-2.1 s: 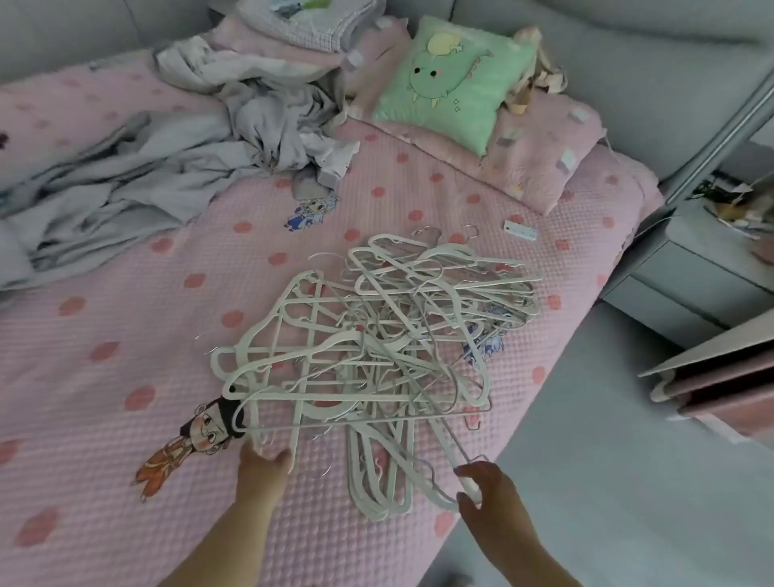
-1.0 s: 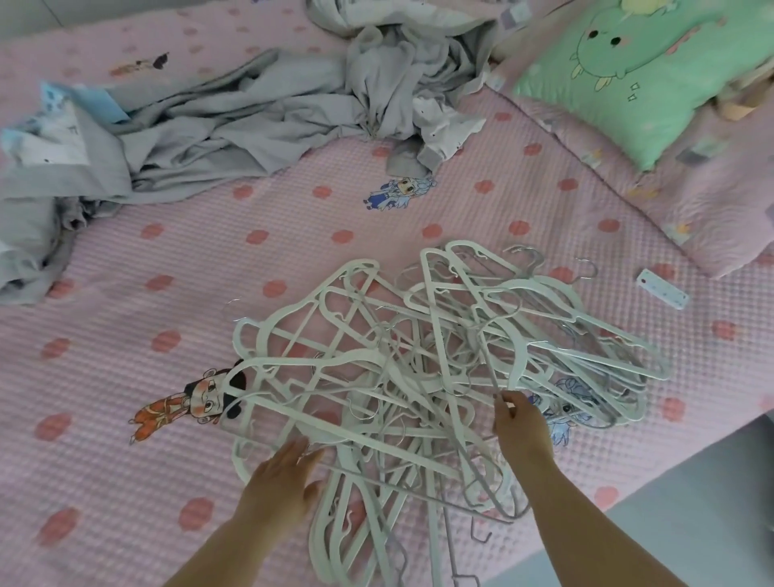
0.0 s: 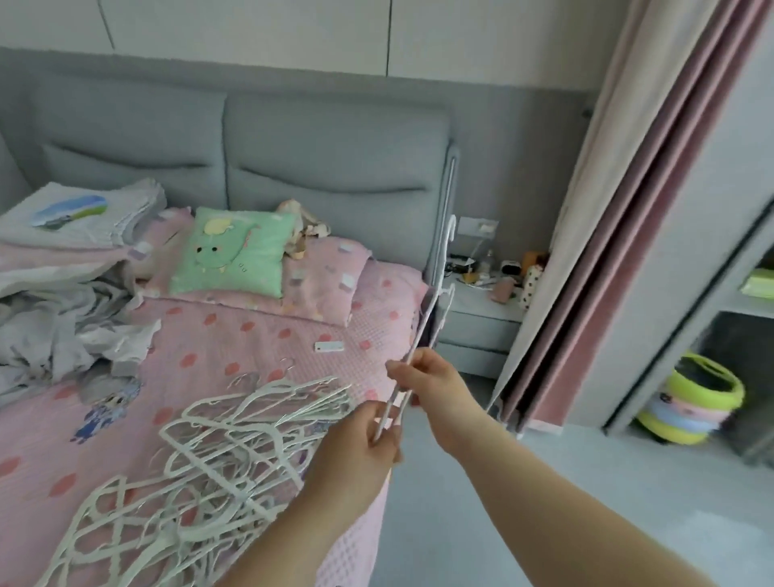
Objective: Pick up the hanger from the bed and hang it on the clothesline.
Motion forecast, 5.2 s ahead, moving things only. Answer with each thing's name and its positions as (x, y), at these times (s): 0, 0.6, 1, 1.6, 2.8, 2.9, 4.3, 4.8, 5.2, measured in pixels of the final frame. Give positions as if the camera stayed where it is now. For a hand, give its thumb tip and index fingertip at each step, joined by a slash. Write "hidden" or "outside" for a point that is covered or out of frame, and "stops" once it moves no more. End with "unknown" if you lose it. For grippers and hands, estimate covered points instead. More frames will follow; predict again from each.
gray wire hanger: (417, 345) outside outside outside outside outside hidden hidden hidden
left hand: (399, 414)/(407, 420) outside outside outside outside outside (432, 405)/(463, 414) (242, 541)/(248, 537) (223, 508)/(185, 507)
right hand: (382, 366)/(404, 373) outside outside outside outside outside (534, 318)/(538, 322) (326, 416)/(320, 428) (291, 443)/(283, 443)

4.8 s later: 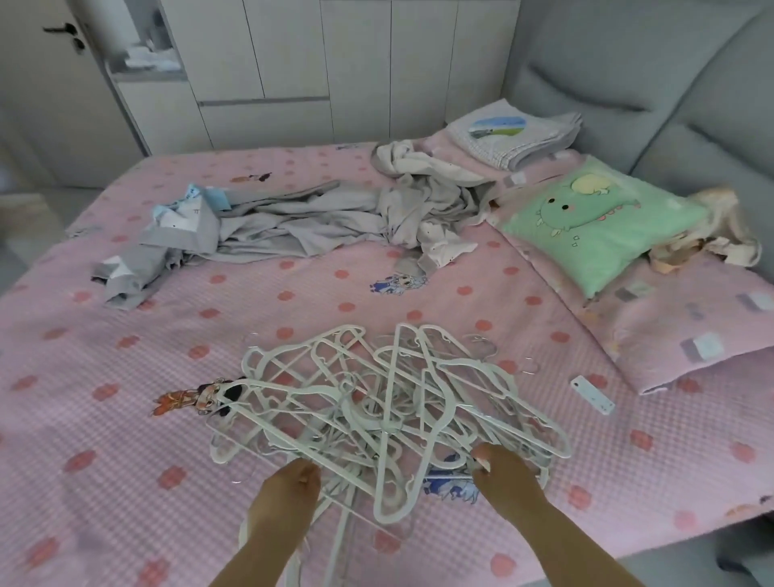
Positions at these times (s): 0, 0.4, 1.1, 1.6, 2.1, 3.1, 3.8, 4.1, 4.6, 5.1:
white plastic hanger: (411, 418) (411, 418) (414, 401) (425, 398) (423, 395) (336, 338) outside hidden hidden hidden
left hand: (315, 463)/(325, 465) (351, 422)/(341, 392) (344, 442)/(344, 419) (357, 410)/(363, 406) (393, 456)/(397, 457) (284, 362)/(295, 376) (545, 438)/(526, 490) unknown
right hand: (475, 463)/(460, 464) (441, 439)/(440, 430) (427, 411)/(422, 416) (431, 400)/(425, 398) (403, 413)/(405, 416) (401, 436)/(393, 424) outside unknown

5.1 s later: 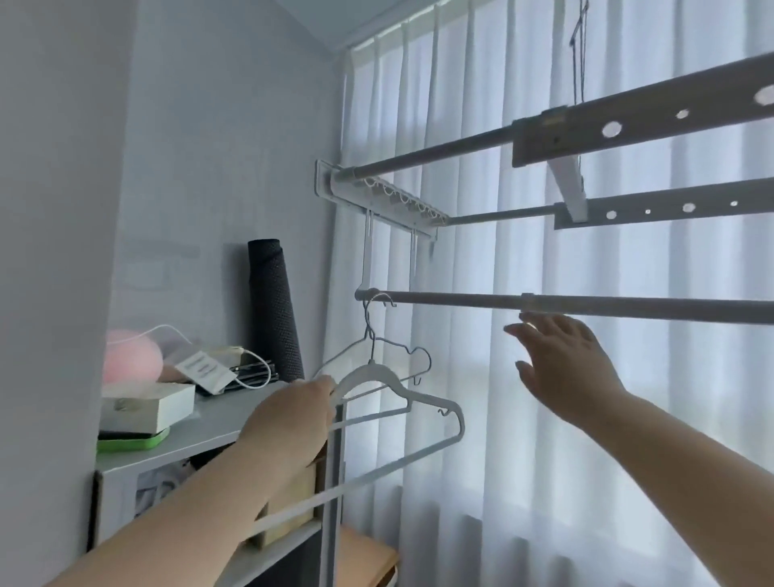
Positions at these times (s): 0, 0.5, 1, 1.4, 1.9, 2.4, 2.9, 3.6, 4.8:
white plastic hanger: (369, 433) (384, 378) (400, 385) (399, 385) (395, 376) stops
left hand: (330, 392)/(336, 385) (359, 341)/(376, 320) (376, 350)/(395, 334) (375, 353)/(391, 343) (368, 346)/(364, 336) outside unknown
right hand: (512, 348)/(500, 308) (558, 318)/(546, 282) (550, 322)/(538, 285) (543, 325)/(537, 287) (530, 360)/(521, 322) (240, 548)/(216, 549) unknown

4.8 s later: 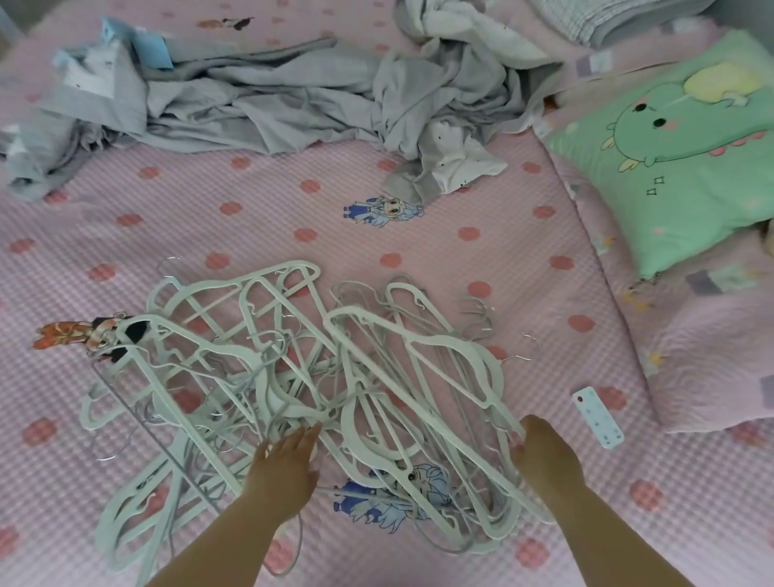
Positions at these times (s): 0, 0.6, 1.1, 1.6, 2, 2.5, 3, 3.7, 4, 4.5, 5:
white plastic hanger: (433, 387) (429, 390) outside hidden hidden hidden hidden hidden hidden hidden hidden
left hand: (319, 456)/(318, 408) (374, 383)/(383, 380) outside unknown
right hand: (516, 435)/(515, 435) (523, 471)/(511, 487) outside unknown

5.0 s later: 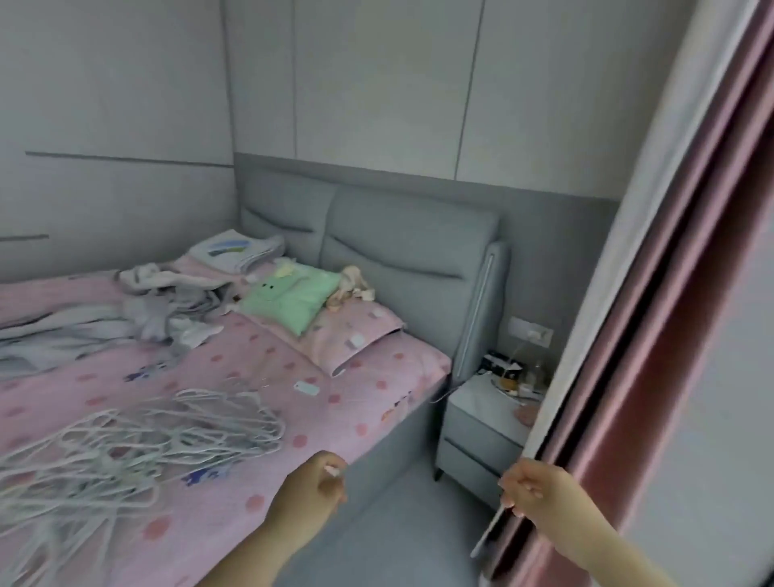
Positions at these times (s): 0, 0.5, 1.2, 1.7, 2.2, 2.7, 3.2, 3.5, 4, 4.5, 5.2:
gray wire hanger: hidden hidden (237, 428) (237, 428) (235, 427) (242, 424) (258, 392) (270, 389) (213, 435) (137, 441) (118, 444)
left hand: (336, 482)/(349, 477) (143, 513)/(154, 505) (163, 449)/(154, 433) (139, 480)/(135, 482) (142, 458)/(135, 443) (138, 449)/(138, 439) (246, 343)/(250, 356) (268, 339)/(275, 344) (204, 380)/(205, 382) (128, 378)/(138, 380) (105, 383)/(118, 381)
right hand: (510, 488)/(508, 506) (301, 462)/(293, 465) (257, 422)/(258, 417) (237, 427)/(242, 433) (243, 428)/(243, 424) (257, 397)/(251, 396) (278, 349)/(272, 354) (290, 359)/(281, 359) (231, 404)/(222, 404) (234, 417)/(235, 418) (234, 410)/(229, 418)

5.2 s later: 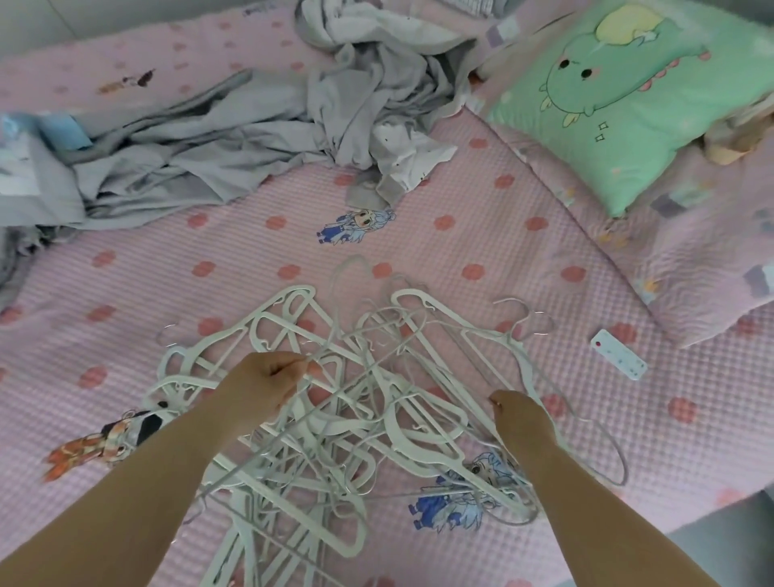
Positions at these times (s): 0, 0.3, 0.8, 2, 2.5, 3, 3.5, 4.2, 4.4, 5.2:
gray wire hanger: (329, 390) (325, 381) (371, 345) hidden hidden hidden hidden hidden hidden hidden
left hand: (300, 360)/(322, 361) (288, 347)/(312, 359) (316, 339)/(329, 382) unknown
right hand: (508, 405)/(493, 404) (514, 388)/(501, 388) (543, 356)/(548, 306) unknown

